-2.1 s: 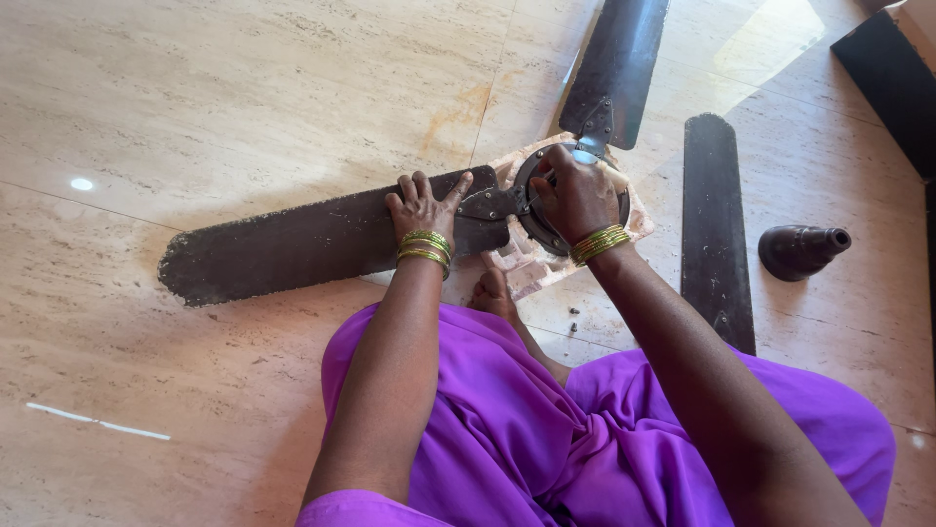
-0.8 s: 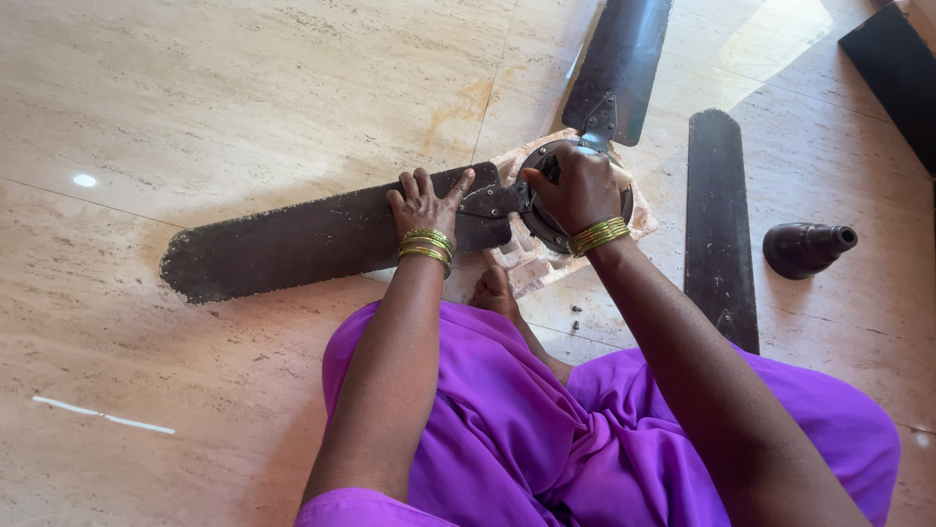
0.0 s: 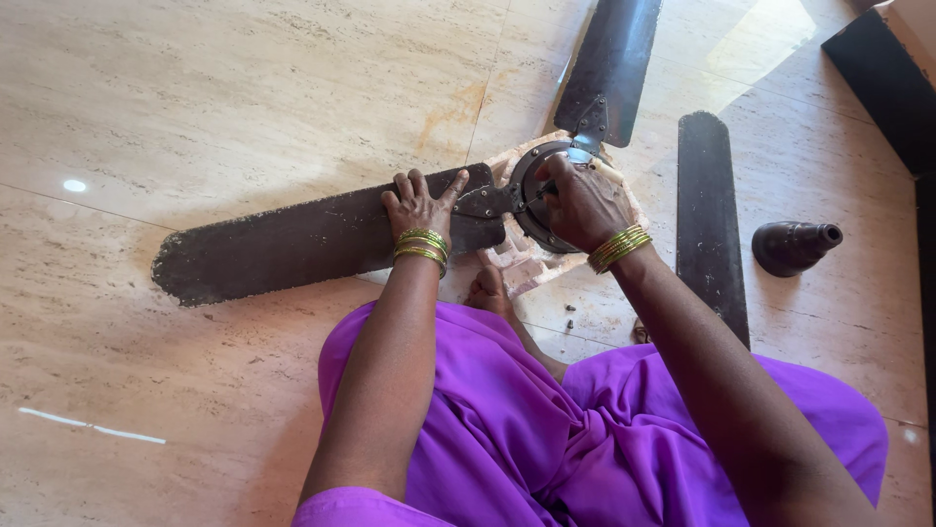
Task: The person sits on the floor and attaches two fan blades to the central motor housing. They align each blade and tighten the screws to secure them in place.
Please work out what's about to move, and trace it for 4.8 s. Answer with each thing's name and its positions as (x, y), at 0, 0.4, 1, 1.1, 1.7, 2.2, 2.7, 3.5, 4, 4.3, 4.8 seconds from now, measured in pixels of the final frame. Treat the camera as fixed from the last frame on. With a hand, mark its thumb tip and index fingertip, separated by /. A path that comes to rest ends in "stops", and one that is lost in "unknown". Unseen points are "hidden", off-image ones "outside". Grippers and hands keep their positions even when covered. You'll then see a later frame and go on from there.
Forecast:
right hand: (545, 195)/(546, 177) (538, 196)/(539, 185) (521, 173)/(549, 179) (525, 174)/(548, 178) (549, 192)/(536, 177) (536, 185)/(552, 177) (525, 178)/(543, 175) (547, 195)/(546, 197) (533, 174)/(538, 173) (538, 193)/(535, 183) (546, 190)/(551, 181)

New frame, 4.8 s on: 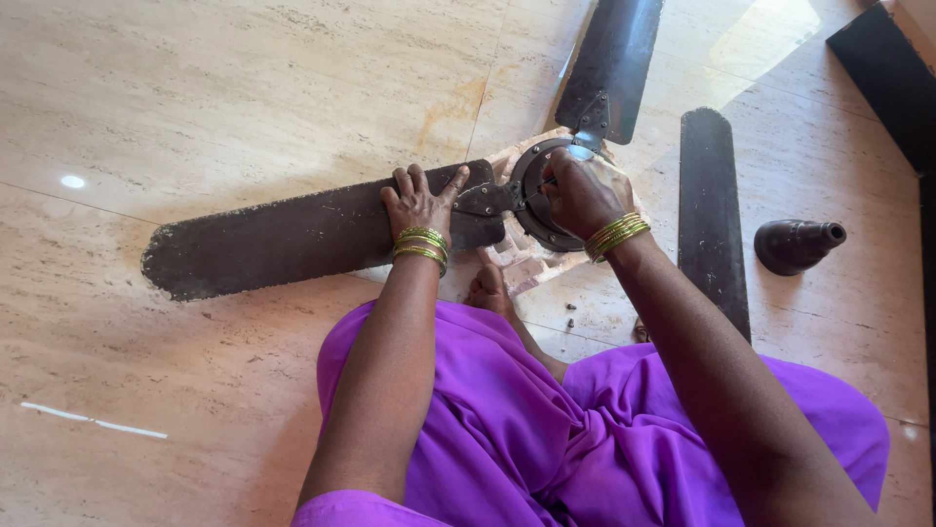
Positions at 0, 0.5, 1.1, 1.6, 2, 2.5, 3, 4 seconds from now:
right hand: (547, 188)/(552, 178) (531, 178)/(552, 182) (530, 167)/(559, 177) (538, 167)/(558, 173) (551, 195)/(545, 183) (547, 194)/(542, 190) (540, 184)/(527, 180) (557, 179)/(557, 188)

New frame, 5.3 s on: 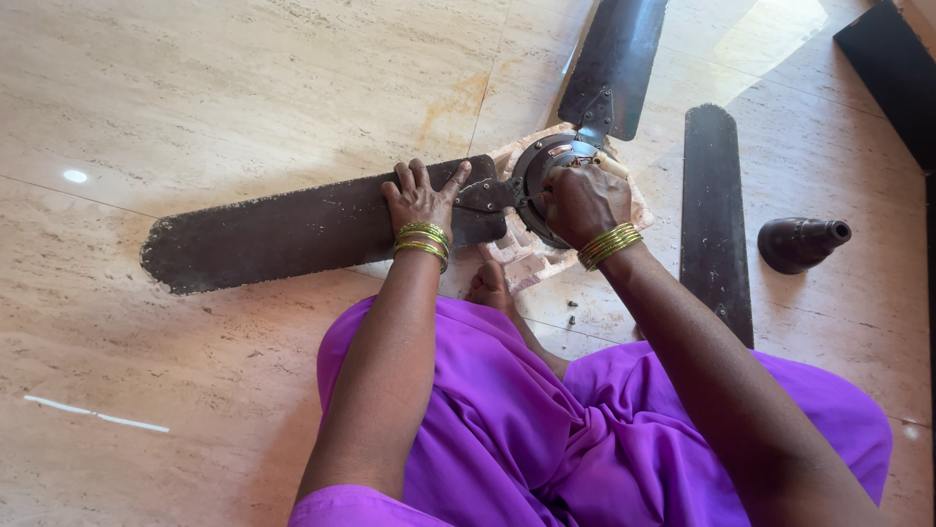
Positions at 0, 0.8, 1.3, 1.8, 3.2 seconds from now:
screwdriver with pale handle: (556, 189) (544, 175) (598, 168) (549, 180) (554, 185)
right hand: (547, 191)/(544, 191) (527, 187)/(529, 177) (512, 178)/(530, 171) (553, 189)/(545, 176) (553, 195)/(550, 185)

